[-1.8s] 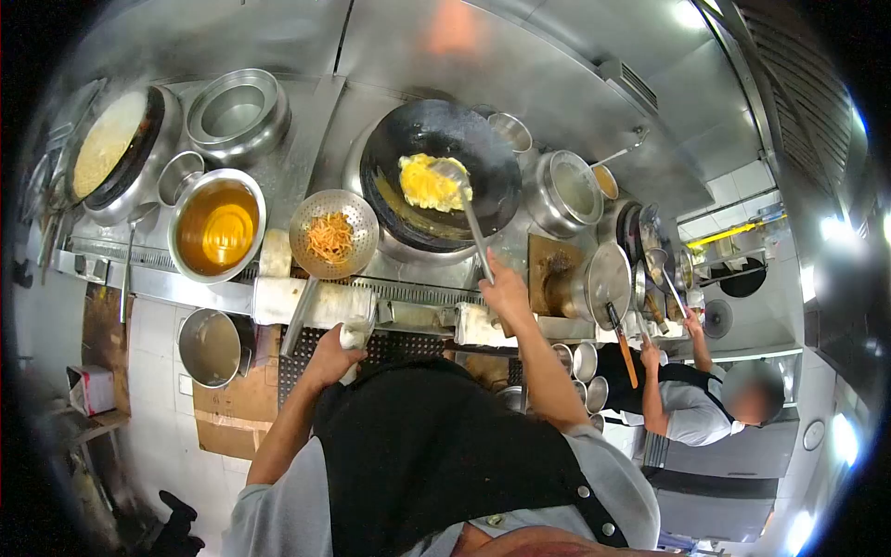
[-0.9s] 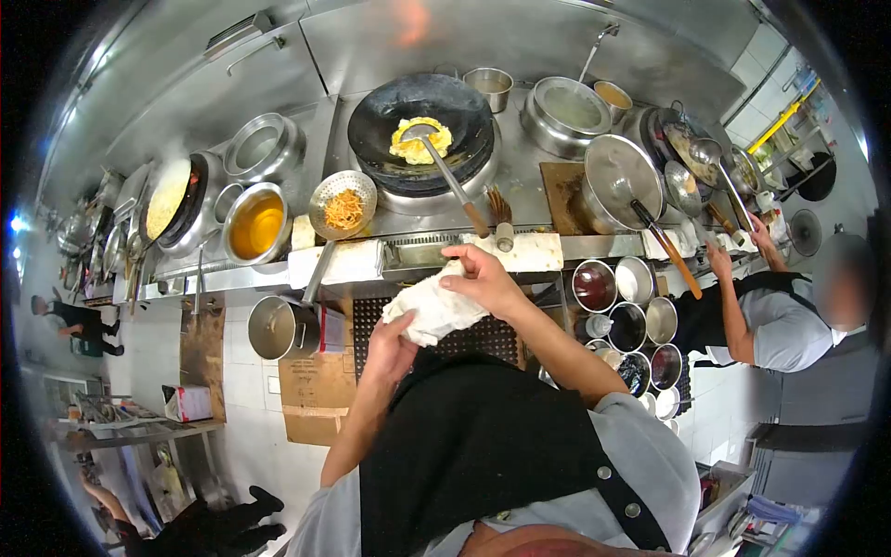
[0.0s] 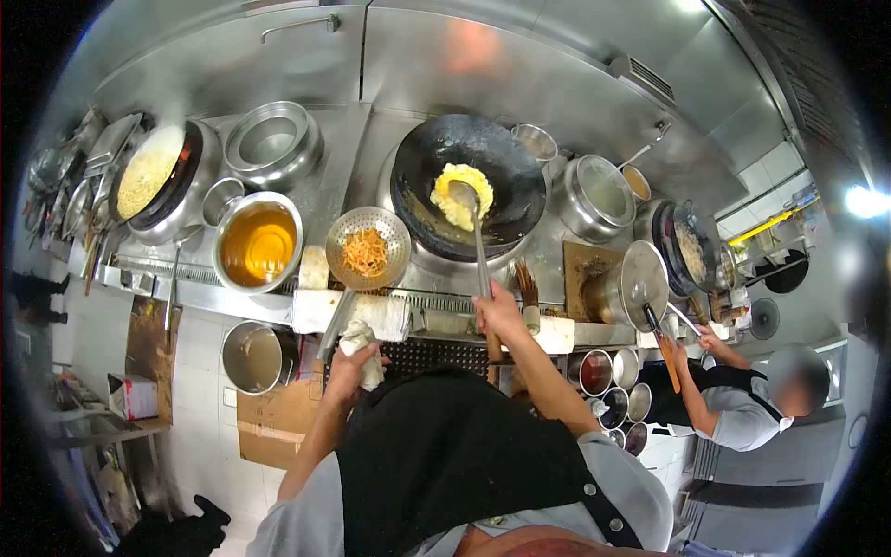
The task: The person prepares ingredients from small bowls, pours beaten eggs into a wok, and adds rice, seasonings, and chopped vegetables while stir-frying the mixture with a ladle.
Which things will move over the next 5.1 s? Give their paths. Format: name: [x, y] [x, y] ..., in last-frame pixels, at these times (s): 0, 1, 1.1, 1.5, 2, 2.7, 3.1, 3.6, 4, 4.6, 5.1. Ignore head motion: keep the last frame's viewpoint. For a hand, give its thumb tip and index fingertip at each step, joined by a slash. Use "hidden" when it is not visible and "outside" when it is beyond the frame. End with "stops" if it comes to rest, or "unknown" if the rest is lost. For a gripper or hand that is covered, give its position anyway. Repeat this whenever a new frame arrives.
long steel ladle with wooden handle: [477, 240] [492, 229] [473, 230] [473, 220] [518, 194] [558, 235] [605, 214] [588, 226] [571, 281] [545, 324] [541, 328]
large black wok: [468, 187] [468, 187] [468, 187] [468, 187] [468, 187] [465, 187] [466, 187] [468, 184] [465, 184] [435, 209] [454, 238]
white cloth: [362, 348] [360, 306] [359, 308] [365, 306] [423, 259] [440, 249] [440, 245] [439, 241] [436, 242] [378, 268] [383, 308]
left hand: [376, 344]/[373, 334] [374, 311]/[370, 296] [374, 314]/[371, 298] [378, 309]/[374, 293] [413, 230]/[431, 246] [449, 237]/[447, 240] [450, 238]/[447, 237] [448, 224]/[446, 231] [447, 229]/[446, 233] [391, 261]/[390, 261] [397, 295]/[394, 297]
right hand: [474, 296]/[476, 281] [477, 275]/[488, 254] [471, 279]/[474, 259] [478, 269]/[482, 249] [505, 256]/[523, 230] [545, 278]/[551, 268] [595, 221]/[600, 223] [590, 250]/[585, 245] [561, 314]/[565, 305] [532, 364]/[550, 350] [548, 368]/[559, 362]

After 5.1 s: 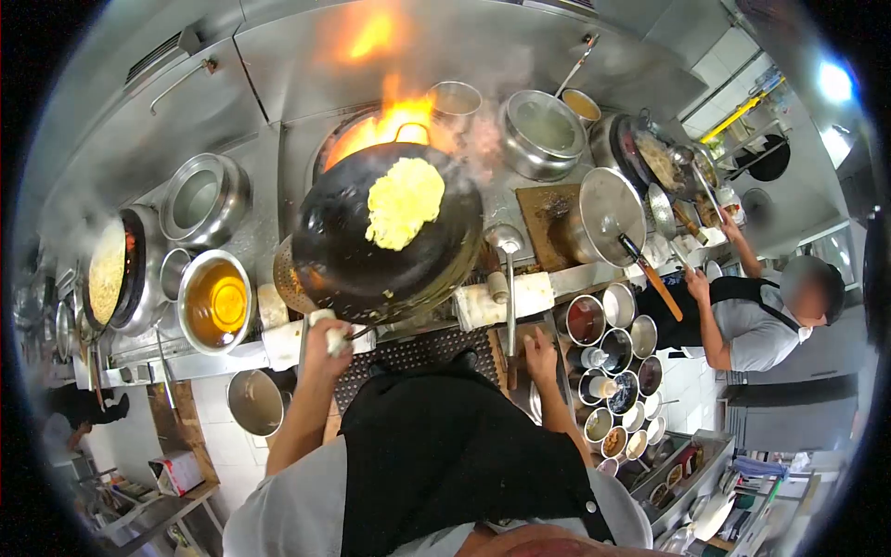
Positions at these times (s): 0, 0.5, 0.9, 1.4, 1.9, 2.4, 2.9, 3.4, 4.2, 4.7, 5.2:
long steel ladle with wooden handle: [511, 292] [510, 299] [510, 299] [509, 309] [524, 290] [443, 208] [404, 198] [491, 197] [511, 223] [421, 183] [420, 189]
large black wok: [387, 233] [385, 173] stops
white cloth: [329, 334] [364, 249] [368, 244] [384, 511] [334, 471] [273, 409] [278, 341] [269, 367] [323, 368] [273, 352] [322, 256]
perforated steel strainer with handle: [288, 276] [288, 276] [288, 276] [288, 276] [288, 276] [288, 276] [288, 276] [288, 276] [301, 275] [263, 232] [343, 154]
left hand: [337, 317]/[336, 320] [368, 234]/[370, 236] [362, 225]/[376, 237] [368, 491]/[374, 486] [403, 508]/[392, 508] [278, 403]/[272, 399] [289, 340]/[281, 335] [274, 367]/[275, 356] [324, 356]/[325, 345] [278, 350]/[280, 339] [334, 257]/[332, 249]
right hand: [526, 335]/[539, 324] [513, 417]/[518, 417] [519, 403]/[521, 406] [522, 397]/[525, 399] [518, 333]/[518, 329] [457, 253]/[454, 244] [396, 238]/[395, 224] [473, 242]/[475, 227] [533, 292]/[538, 260] [430, 217]/[436, 187] [406, 219]/[409, 205]

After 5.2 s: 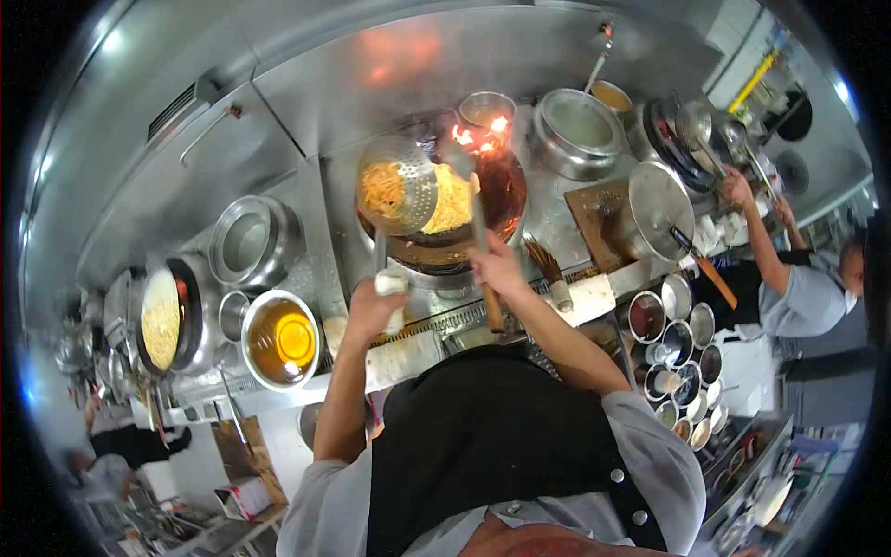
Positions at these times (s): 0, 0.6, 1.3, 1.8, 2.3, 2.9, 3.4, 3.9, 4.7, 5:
long steel ladle with wooden handle: [476, 212] [472, 212] [467, 199] [474, 213] [450, 224] [472, 209] [459, 229] [446, 216] [532, 218] [549, 251]
large black wok: [443, 199] [443, 199] [443, 199] [443, 199] [443, 199] [443, 199] [443, 199] [443, 199] [456, 210] [428, 235]
white cloth: [391, 292] [396, 265] [380, 263] [344, 344] [380, 386] [415, 313] [403, 339] [411, 340] [472, 305] [423, 320]
perforated steel strainer with handle: [394, 187] [398, 176] [397, 163] [310, 246] [361, 304] stops
left hand: [404, 293]/[399, 284] [409, 272]/[398, 261] [393, 266]/[386, 254] [362, 344]/[351, 330] [390, 386]/[387, 377] [423, 310]/[423, 303] [412, 334]/[415, 329] [419, 330]/[420, 325] [466, 288]/[464, 288] [426, 305]/[425, 306]
right hand: [470, 247]/[470, 231] [480, 256]/[489, 222] [493, 256]/[495, 216] [482, 261]/[480, 234] [469, 258]/[465, 239] [479, 247]/[480, 226] [482, 271]/[476, 248] [461, 258]/[458, 231] [565, 273]/[558, 265] [577, 305]/[572, 307]

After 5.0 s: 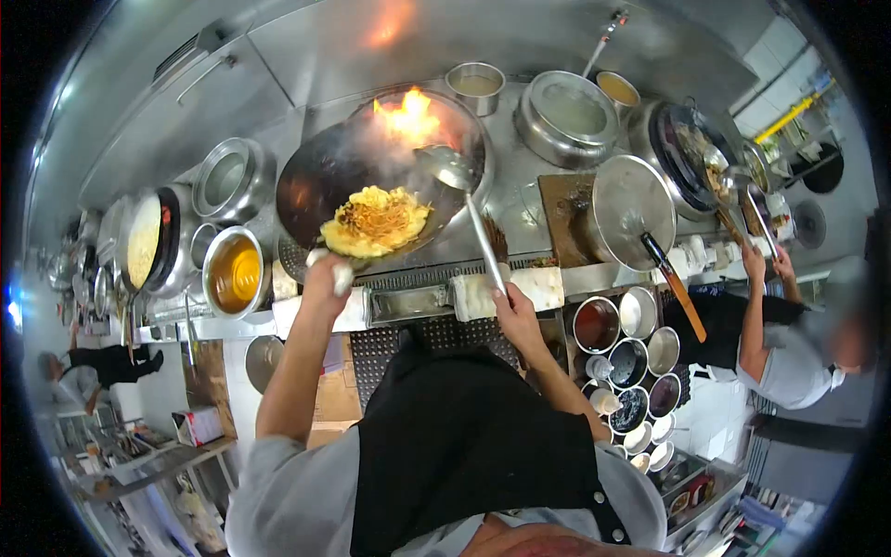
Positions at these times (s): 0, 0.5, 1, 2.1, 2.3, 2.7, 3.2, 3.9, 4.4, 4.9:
long steel ladle with wooden handle: [477, 226] [515, 219] [516, 207] [484, 234] [512, 172] [580, 126] [577, 149] [582, 174] [582, 148] [558, 220]
large black wok: [370, 192] [372, 209] [415, 196] [400, 157] stops
white cloth: [334, 270] [308, 303] [342, 276] [301, 277] [299, 342] [310, 326] [455, 283] [486, 247] [499, 236] [502, 222]
perforated steel strainer with handle: [292, 259] [292, 259] [292, 259] [292, 259] [312, 243] [278, 227] [508, 185] [530, 179] [538, 172] [545, 158]
left hand: [339, 256]/[339, 257] [315, 289]/[314, 290] [351, 267]/[349, 269] [309, 273]/[301, 272] [306, 331]/[308, 327] [321, 320]/[317, 312] [469, 292]/[467, 276] [497, 255]/[487, 251] [513, 238]/[507, 235] [513, 230]/[501, 222]
right hand: [497, 289]/[495, 290] [504, 295]/[501, 288] [501, 279]/[497, 274] [491, 306]/[500, 302] [495, 235]/[503, 225] [553, 153]/[570, 150] [575, 166]/[574, 175] [564, 213]/[572, 196] [573, 160]/[572, 165] [537, 263]/[548, 246]

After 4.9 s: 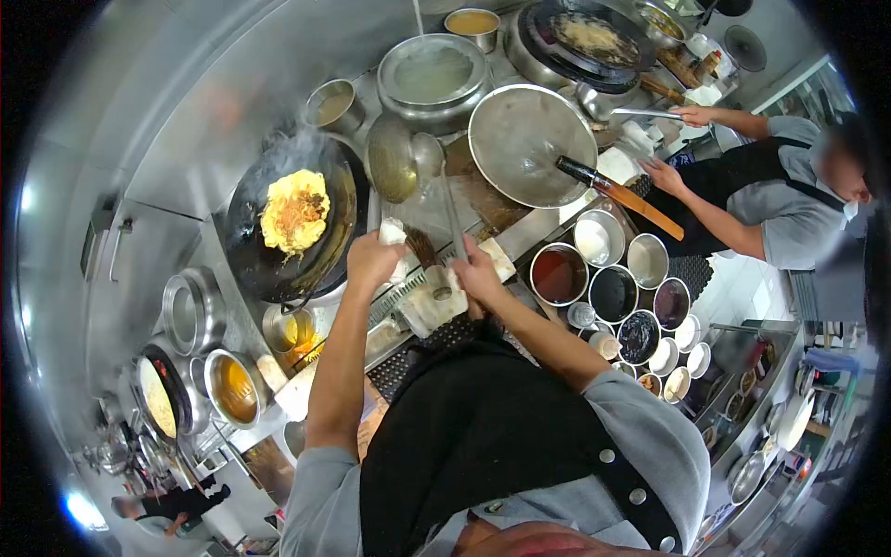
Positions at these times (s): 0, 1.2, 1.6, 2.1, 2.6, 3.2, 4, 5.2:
long steel ladle with wooden handle: [448, 205] [372, 306] [372, 306] [418, 261] [316, 293] [379, 278] [387, 291] [358, 372]
large black wok: [294, 217] [294, 217] [294, 217] [293, 218] [267, 276] [295, 267] [276, 256] [333, 315]
white cloth: [393, 241] [257, 390] [270, 351] [304, 304] [268, 362] [278, 356] [273, 342] [368, 409]
perforated steel strainer with handle: [393, 159] [268, 341] stops
left hand: [405, 244]/[394, 240] [267, 389]/[251, 374] [278, 345]/[274, 340] [296, 287]/[301, 287] [267, 349]/[268, 348] [276, 346]/[276, 348] [267, 328]/[266, 330] [362, 398]/[362, 396]
right hand: [451, 258]/[458, 231] [270, 353]/[263, 327] [321, 365]/[317, 344] [449, 319]/[463, 318] [377, 340]/[388, 343] [418, 344]/[428, 355] [422, 342]/[431, 354] [434, 393]/[420, 360]

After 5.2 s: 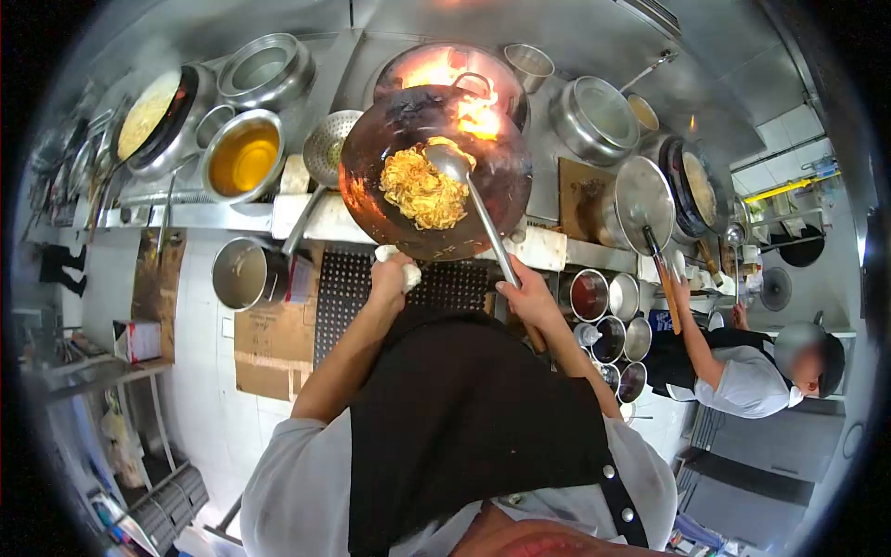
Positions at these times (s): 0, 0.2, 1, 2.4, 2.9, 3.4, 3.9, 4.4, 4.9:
long steel ladle with wooden handle: [482, 213] [485, 250] [457, 260] [522, 247] [568, 229] [474, 243] [452, 251] [492, 242] [483, 219]
white cloth: [401, 266] [409, 282] [367, 539] [292, 256] [377, 137] [315, 535] outside [288, 424] [334, 356]
small steel rice bowl: hidden hidden outside [374, 250] [422, 140] [298, 510] outside hidden hidden
left hand: [407, 251]/[408, 250] [406, 259]/[414, 267] [361, 536]/[358, 534] [325, 270]/[298, 242] [384, 153]/[369, 135] [320, 522]/[315, 522] outside [305, 425]/[295, 416] [338, 365]/[335, 358]
right hand: [500, 287]/[504, 255] [512, 297]/[507, 265] [484, 287]/[477, 258] [532, 302]/[539, 266] [568, 327]/[576, 289] [494, 291]/[502, 256] [474, 288]/[478, 251] [504, 295]/[513, 260] [495, 290]/[502, 252]

